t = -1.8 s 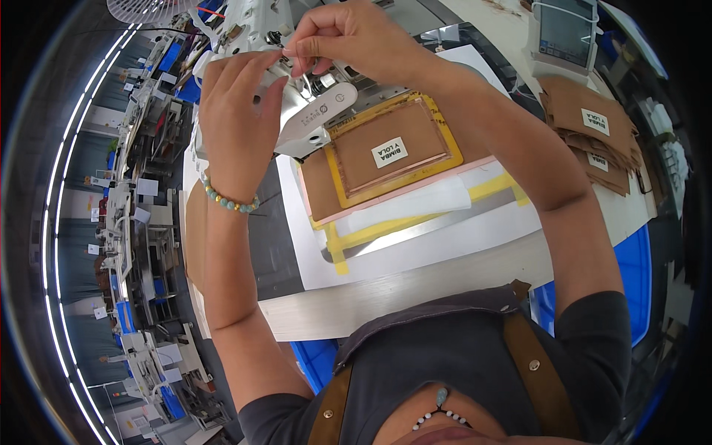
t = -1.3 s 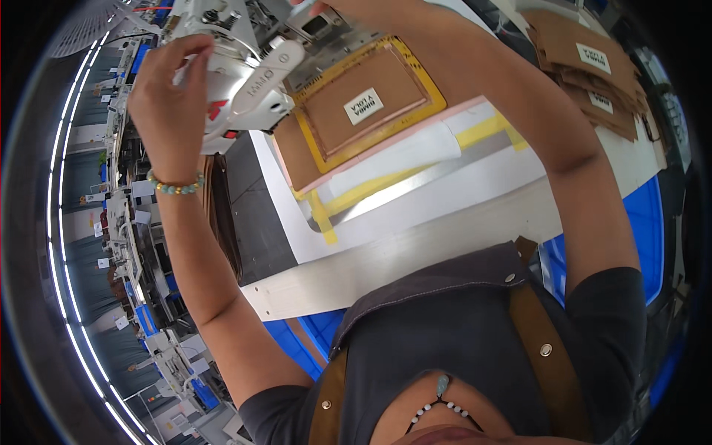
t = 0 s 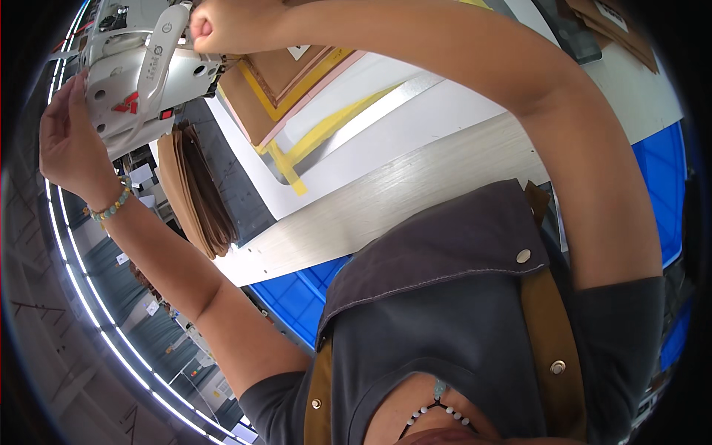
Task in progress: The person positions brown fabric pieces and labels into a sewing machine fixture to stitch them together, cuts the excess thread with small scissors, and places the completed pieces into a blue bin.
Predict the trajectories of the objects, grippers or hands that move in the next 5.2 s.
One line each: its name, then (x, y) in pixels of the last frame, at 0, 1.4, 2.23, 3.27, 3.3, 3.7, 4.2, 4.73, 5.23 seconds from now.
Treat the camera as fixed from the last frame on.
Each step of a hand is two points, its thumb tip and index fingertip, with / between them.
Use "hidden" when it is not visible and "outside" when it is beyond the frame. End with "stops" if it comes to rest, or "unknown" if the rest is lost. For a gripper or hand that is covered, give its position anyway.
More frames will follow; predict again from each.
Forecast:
left hand: (81, 82)/(77, 81) (86, 68)/(80, 66) (317, 83)/(316, 71) (301, 115)/(294, 108) (302, 117)/(295, 110) (299, 116)/(294, 104) (283, 117)/(280, 112) (265, 124)/(261, 116) (255, 129)/(253, 121)
right hand: (190, 39)/(208, 37) (248, 42)/(254, 36) (385, 72)/(387, 67) unknown

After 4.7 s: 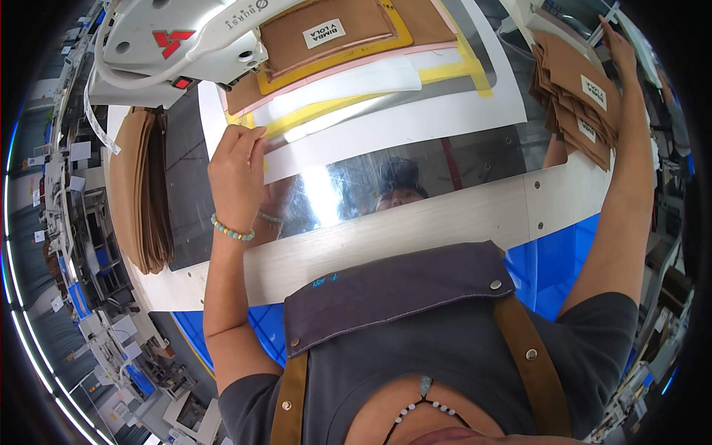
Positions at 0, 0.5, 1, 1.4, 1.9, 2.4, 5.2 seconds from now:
small dark scissors: (631, 169) (631, 169) (631, 169) (631, 169) (638, 159) (646, 147) hidden
left hand: (264, 141)/(264, 132) (255, 143)/(256, 134) (262, 133)/(263, 125) (277, 151)/(275, 154) (316, 146)/(313, 143) (369, 150)/(371, 142) (276, 101)/(275, 95)

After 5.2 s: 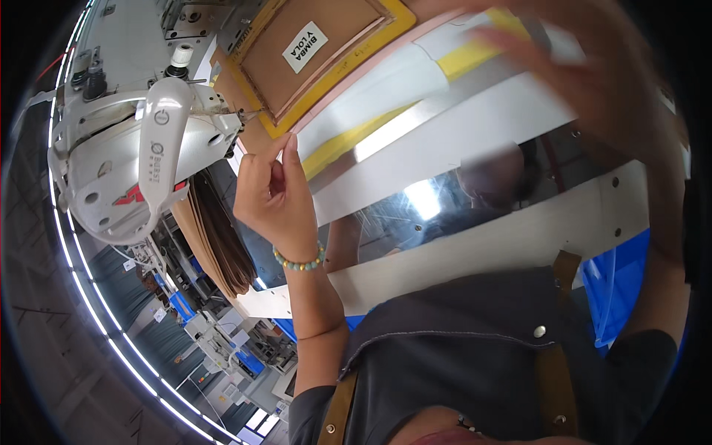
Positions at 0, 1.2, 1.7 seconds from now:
left hand: (289, 142)/(285, 138) (262, 133)/(262, 125) (263, 134)/(261, 130)
right hand: (213, 90)/(195, 51) (277, 107)/(266, 108) (285, 103)/(287, 99)

